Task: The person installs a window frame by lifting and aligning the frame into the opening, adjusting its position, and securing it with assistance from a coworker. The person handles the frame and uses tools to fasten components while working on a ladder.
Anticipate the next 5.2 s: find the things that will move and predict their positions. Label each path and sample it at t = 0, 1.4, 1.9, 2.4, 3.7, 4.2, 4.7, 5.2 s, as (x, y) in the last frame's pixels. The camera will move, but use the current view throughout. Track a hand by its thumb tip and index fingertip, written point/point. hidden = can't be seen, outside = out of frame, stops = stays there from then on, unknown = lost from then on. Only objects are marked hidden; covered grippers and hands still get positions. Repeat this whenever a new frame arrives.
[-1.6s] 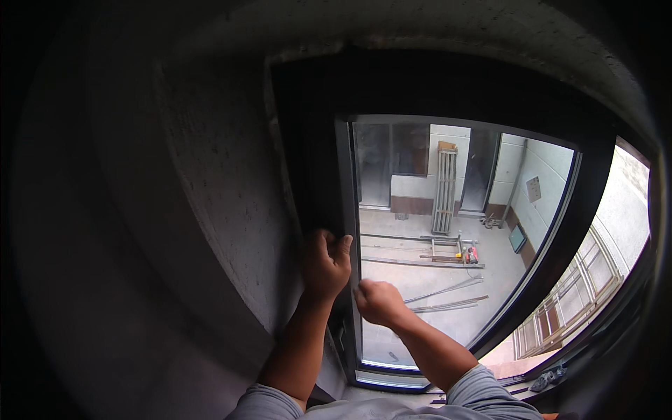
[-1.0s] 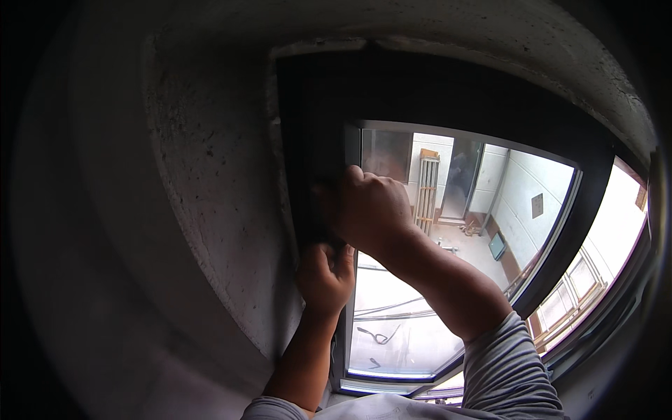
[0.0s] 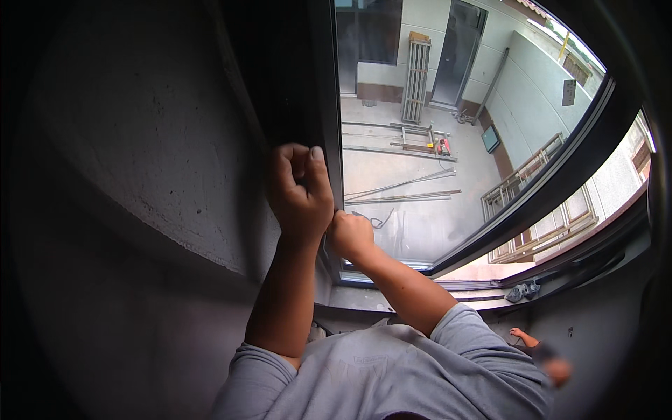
long black trim strip: hidden hidden hidden hidden hidden hidden (615, 262) (540, 320)
left hand: (318, 151)/(309, 160) (332, 223)/(304, 218) (324, 225)/(294, 223) (323, 227)/(294, 223) (315, 221)/(293, 216) (318, 219)/(298, 214) (312, 216)/(291, 217) (303, 207)/(284, 205)
right hand: (329, 219)/(338, 227) (339, 258)/(332, 258) (387, 301)/(382, 301) (365, 328)/(361, 330) (610, 74)/(620, 66) (631, 118)/(625, 117) (591, 249)/(588, 245) (532, 313)/(521, 318)

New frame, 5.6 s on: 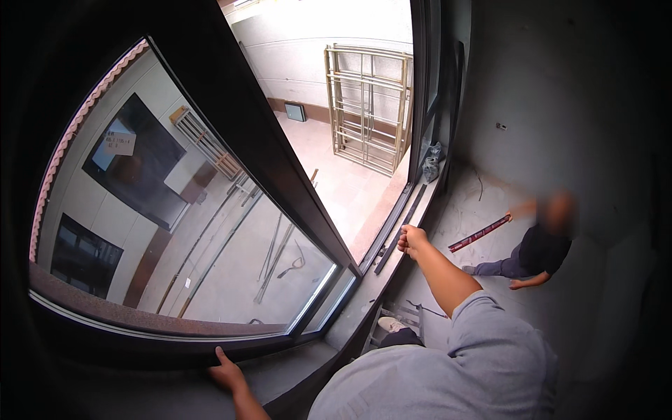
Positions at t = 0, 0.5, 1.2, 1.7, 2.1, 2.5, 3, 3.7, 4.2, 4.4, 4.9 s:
white paper label: (120, 144) (120, 144) (120, 144) (120, 144) (120, 144) (120, 144) (120, 144) (135, 169) stops
left hand: (217, 349)/(213, 360) (226, 361)/(221, 375) (242, 343)/(232, 360) (245, 342)/(235, 357) (242, 339)/(234, 355) (241, 344)/(230, 356) (250, 363)/(239, 371) (135, 166)/(133, 167) (138, 166)/(138, 164) (134, 166)/(128, 158) (127, 161)/(123, 164)
right hand: (402, 226)/(402, 231) (312, 156)/(292, 160) (346, 141)/(331, 141) (348, 136)/(331, 137) (338, 138)/(319, 138) (320, 134)/(303, 125) (270, 169)/(274, 127) (267, 165)/(274, 132) stops

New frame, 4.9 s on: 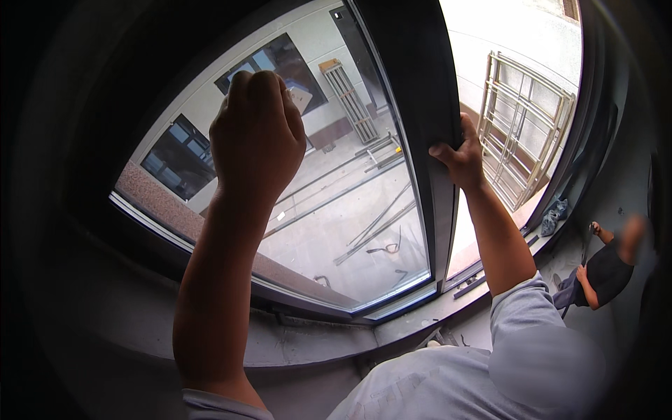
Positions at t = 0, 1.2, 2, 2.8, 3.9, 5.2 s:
gray metal stepladder: (370, 383) (370, 383) (392, 390) (389, 393) (401, 379) (416, 373)
left hand: (283, 88)/(276, 91) (284, 371)/(287, 378) (423, 399)/(412, 406) (416, 400)/(400, 405) (411, 412)/(385, 417) (398, 411)/(378, 412)
right hand: (428, 148)/(444, 120) (488, 92)/(486, 86) (482, 102)/(453, 111) (448, 112)/(435, 89) (471, 197)/(456, 199) (444, 186)/(429, 182)

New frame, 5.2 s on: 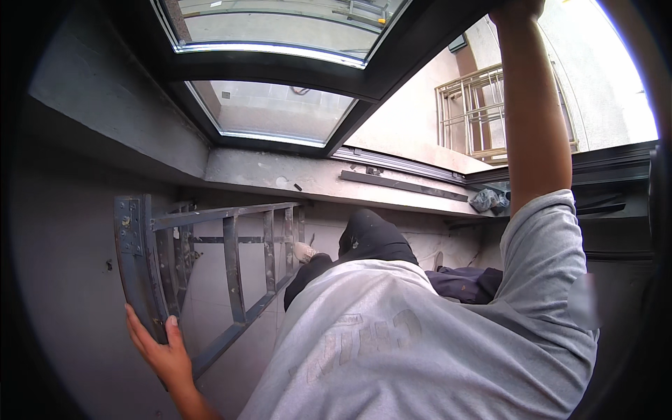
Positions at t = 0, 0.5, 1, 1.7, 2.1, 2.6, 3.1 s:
gray metal stepladder: (205, 268) (203, 258) (202, 254) (254, 269) (227, 272) (312, 296) (437, 272)
right hand: outside (414, 128)/(407, 126) (398, 270)/(399, 273) (350, 232)/(351, 235) (252, 254)/(251, 258) (300, 260)/(300, 266) (403, 255)/(401, 259)

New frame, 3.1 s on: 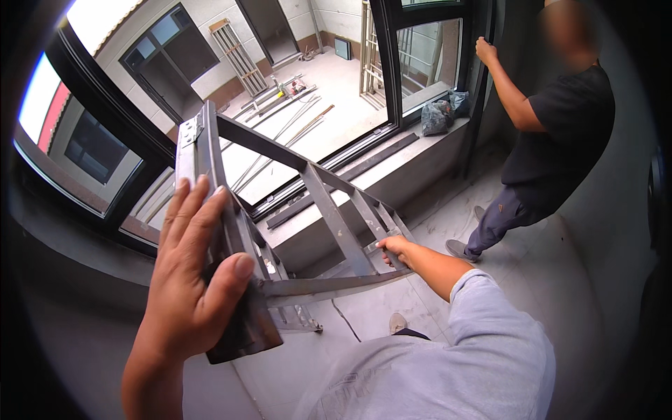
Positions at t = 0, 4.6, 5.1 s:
left hand: (246, 261)/(214, 198) (311, 209)/(304, 207) (299, 200)/(297, 203)

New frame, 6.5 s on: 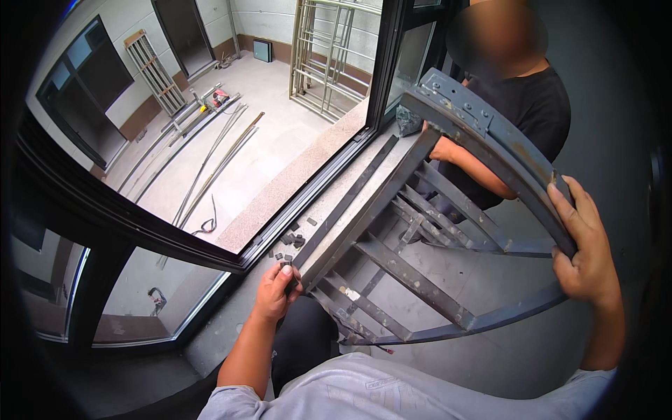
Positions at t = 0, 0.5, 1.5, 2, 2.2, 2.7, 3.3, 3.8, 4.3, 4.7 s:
gray metal stepladder: (441, 215) (451, 221) (485, 200) (469, 200) (466, 210) (466, 222) hidden hidden hidden hidden
handful of small black plastic clips: (289, 277) (370, 102) (412, 100) (432, 124) (427, 116) (408, 88) (355, 27) (208, 4) (188, 100) hidden
left hand: (289, 267)/(296, 276) (391, 95)/(379, 112) (425, 99)/(405, 105) (445, 128)/(426, 126) (452, 135)/(432, 137) (449, 128)/(431, 138) (412, 11)/(394, 38) outside/(243, 9) (180, 109)/(198, 109) unknown
right hand: (569, 251)/(555, 189) (547, 276)/(537, 225) (521, 281)/(541, 206) (527, 300)/(548, 232) (526, 303)/(546, 234) (523, 292)/(540, 222) (388, 3)/(367, 29) outside/(254, 2) (190, 61)/(199, 73) unknown

